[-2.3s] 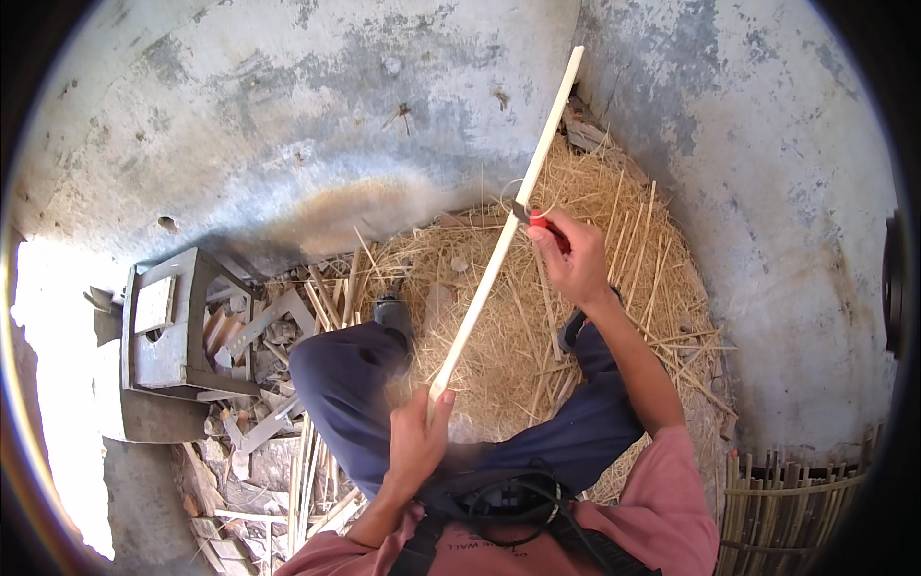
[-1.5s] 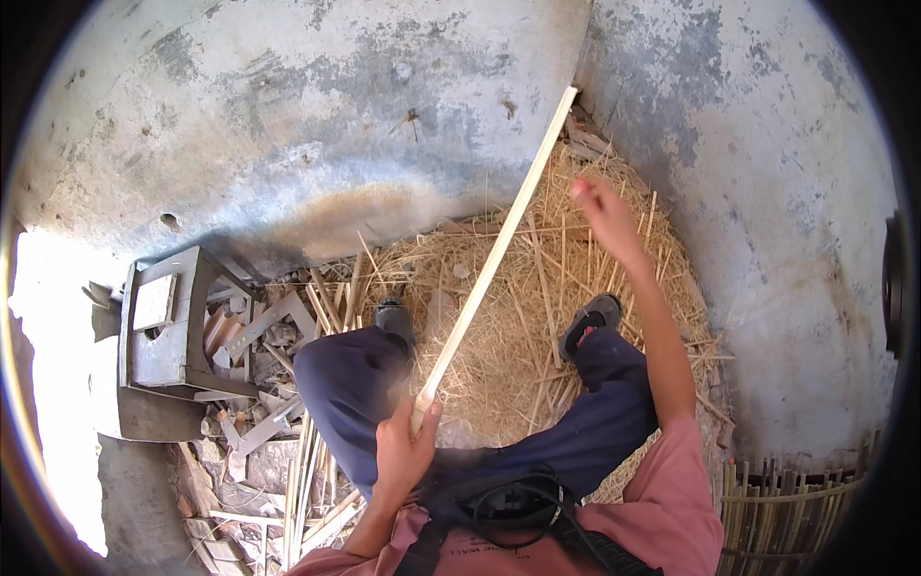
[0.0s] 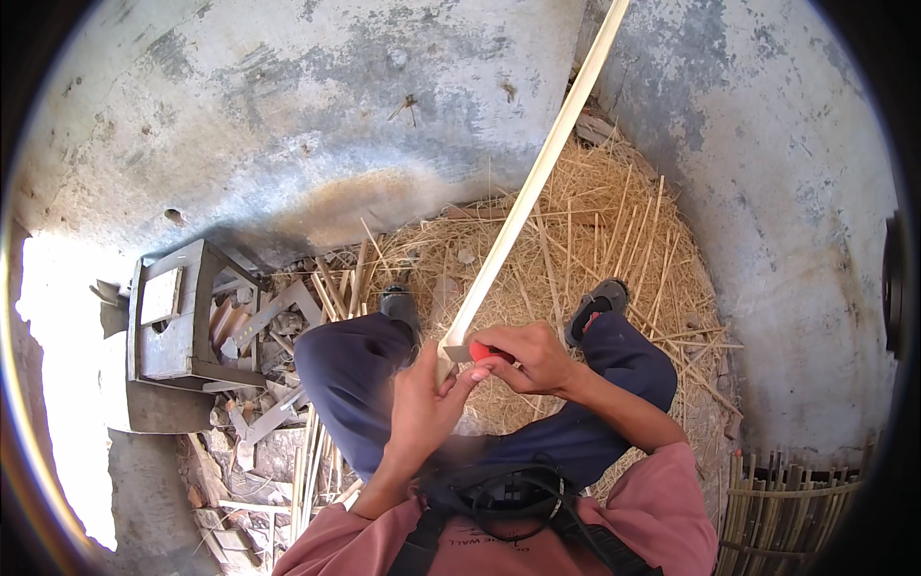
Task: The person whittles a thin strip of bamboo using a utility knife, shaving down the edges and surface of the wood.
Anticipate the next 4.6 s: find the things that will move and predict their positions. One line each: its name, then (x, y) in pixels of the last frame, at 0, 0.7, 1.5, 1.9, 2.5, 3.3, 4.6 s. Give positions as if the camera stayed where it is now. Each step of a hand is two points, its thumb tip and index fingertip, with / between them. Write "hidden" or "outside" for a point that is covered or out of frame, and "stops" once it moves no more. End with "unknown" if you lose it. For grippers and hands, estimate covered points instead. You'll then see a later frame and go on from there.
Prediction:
long pale bamboo strip: (528, 196) (507, 190) (515, 181) (520, 177) (525, 184) (532, 206) (512, 241)
red utility knife: (482, 351) (479, 341) (483, 334) (485, 331) (496, 322) (528, 280) (622, 117)
left hand: (488, 368)/(453, 361) (473, 349)/(457, 345) (468, 348)/(457, 349) (467, 351)/(456, 349) (471, 366)/(459, 355) (462, 393)/(453, 392) (444, 417)/(436, 414)
right hand: (477, 364)/(474, 342) (473, 356)/(474, 333) (475, 345)/(481, 321) (480, 342)/(484, 319) (489, 332)/(494, 310) (518, 292)/(523, 272) (628, 115)/(612, 118)

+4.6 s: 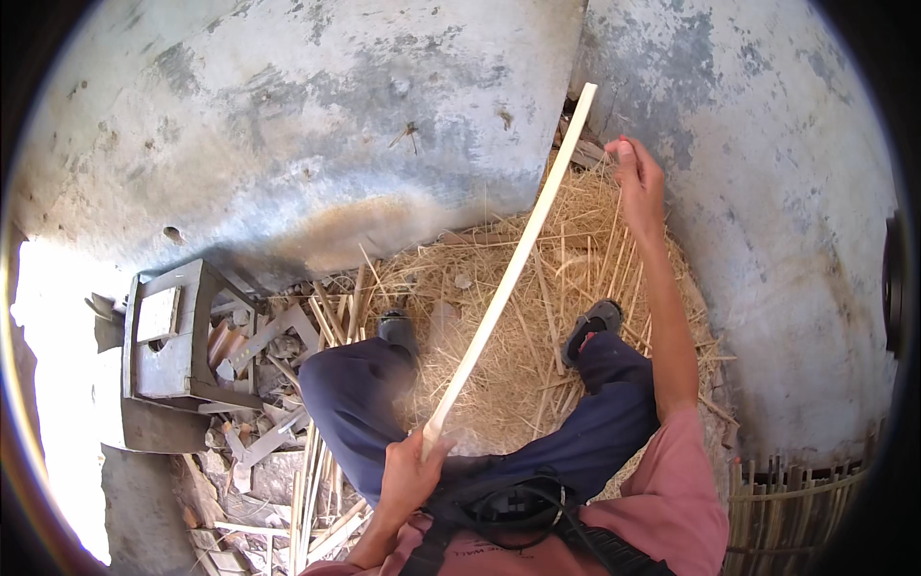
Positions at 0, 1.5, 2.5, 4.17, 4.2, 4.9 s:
long pale bamboo strip: (515, 266) (550, 239) (535, 245) (527, 244) (529, 247) (512, 245)
red utility knife: (619, 145) (608, 237) (543, 322) (539, 293) (548, 282) (573, 283)
left hand: (452, 437)/(443, 434) (480, 380)/(482, 374) (486, 377)/(478, 383) (467, 378)/(458, 401) (468, 381)/(458, 400) (460, 377)/(443, 393)
right hand: (625, 144)/(610, 146) (603, 220)/(590, 212) (534, 340)/(538, 318) (537, 299)/(542, 281) (543, 290)/(547, 273) (553, 297)/(559, 285)

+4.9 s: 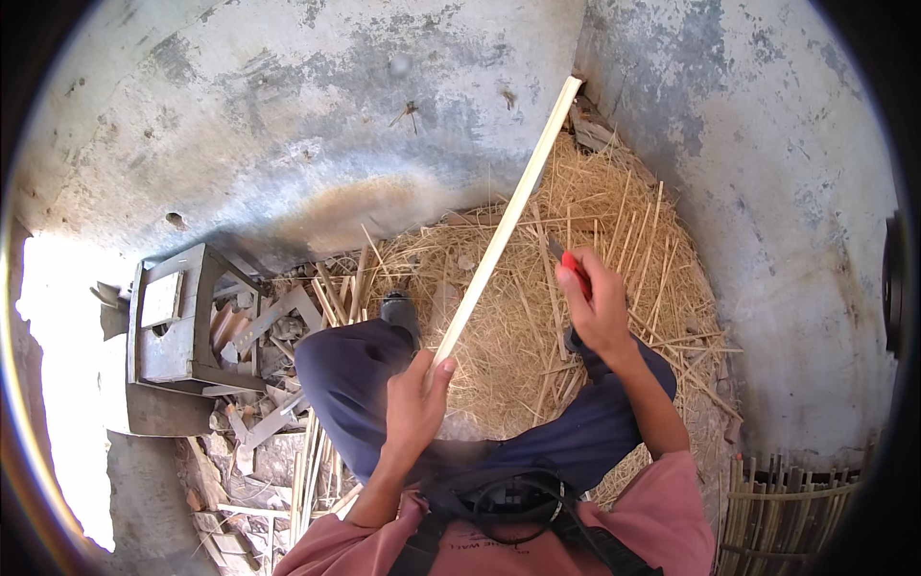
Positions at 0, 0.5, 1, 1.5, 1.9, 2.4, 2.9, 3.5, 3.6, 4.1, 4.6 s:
long pale bamboo strip: (508, 225) (538, 221) (540, 216) (536, 216) (523, 224) (507, 254) (501, 225) (521, 221) (520, 221) (523, 216) (513, 232)
red utility knife: (571, 265) (483, 365) (487, 363) (491, 356) (515, 323) (651, 200) (488, 362) (487, 359) (487, 355) (497, 344) (519, 308)
left hand: (452, 360)/(436, 377) (493, 381)/(457, 368) (498, 376)/(451, 355) (497, 369)/(449, 360) (483, 374)/(443, 370) (452, 388)/(431, 392) (482, 388)/(435, 350) (479, 373)/(445, 359) (481, 369)/(446, 358) (484, 357)/(451, 355) (470, 367)/(444, 366)
right hand: (549, 279)/(557, 268) (480, 377)/(480, 352) (479, 382)/(484, 353) (488, 368)/(490, 344) (505, 333)/(513, 311) (626, 208)/(623, 205) (483, 374)/(485, 352) (484, 371)/(485, 350) (486, 368)/(486, 347) (490, 354)/(498, 334) (511, 319)/(519, 299)

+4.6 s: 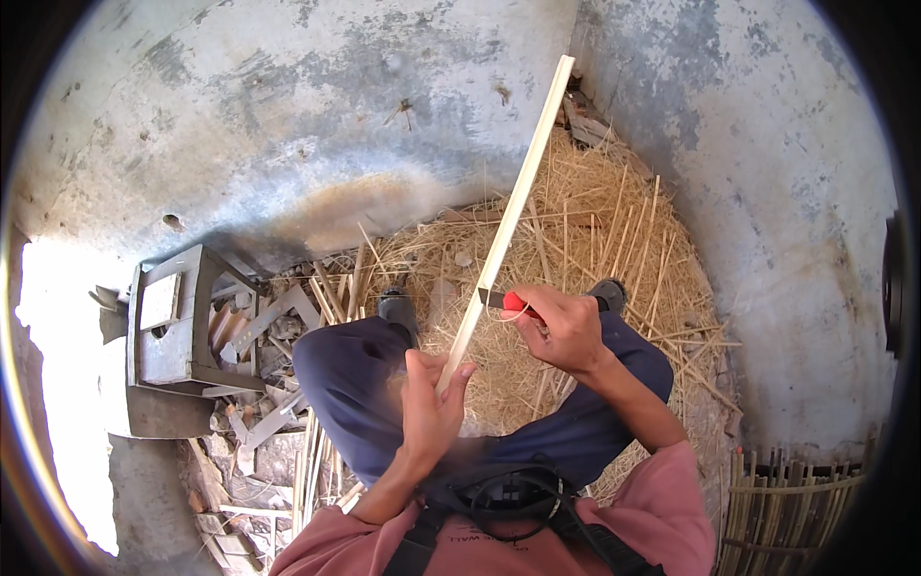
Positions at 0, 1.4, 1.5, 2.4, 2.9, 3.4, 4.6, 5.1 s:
red utility knife: (515, 302) (580, 236) (581, 243) (518, 302) (479, 358) (474, 360) (482, 335) (482, 331)
left hand: (467, 362)/(441, 361) (454, 380)/(430, 375) (458, 380)/(433, 375) (477, 363)/(460, 345) (491, 374)/(450, 336) (485, 372)/(446, 341) (485, 347)/(462, 322) (484, 341)/(471, 331)
right hand: (507, 313)/(514, 293) (559, 230)/(543, 219) (549, 243)/(538, 226) (510, 314)/(510, 295) (474, 374)/(472, 350) (470, 372)/(469, 348) (478, 347)/(478, 324) (479, 346)/(482, 320)

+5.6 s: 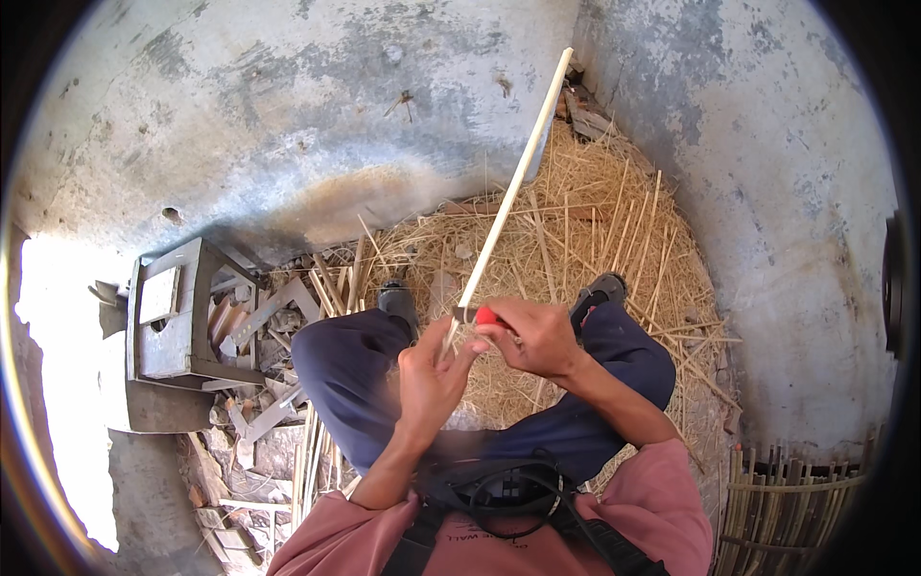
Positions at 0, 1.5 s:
long pale bamboo strip: (504, 213) (494, 250)
red utility knife: (488, 317) (576, 234)
left hand: (480, 340)/(465, 324) (443, 369)/(440, 375)
right hand: (484, 324)/(488, 305) (564, 220)/(547, 212)

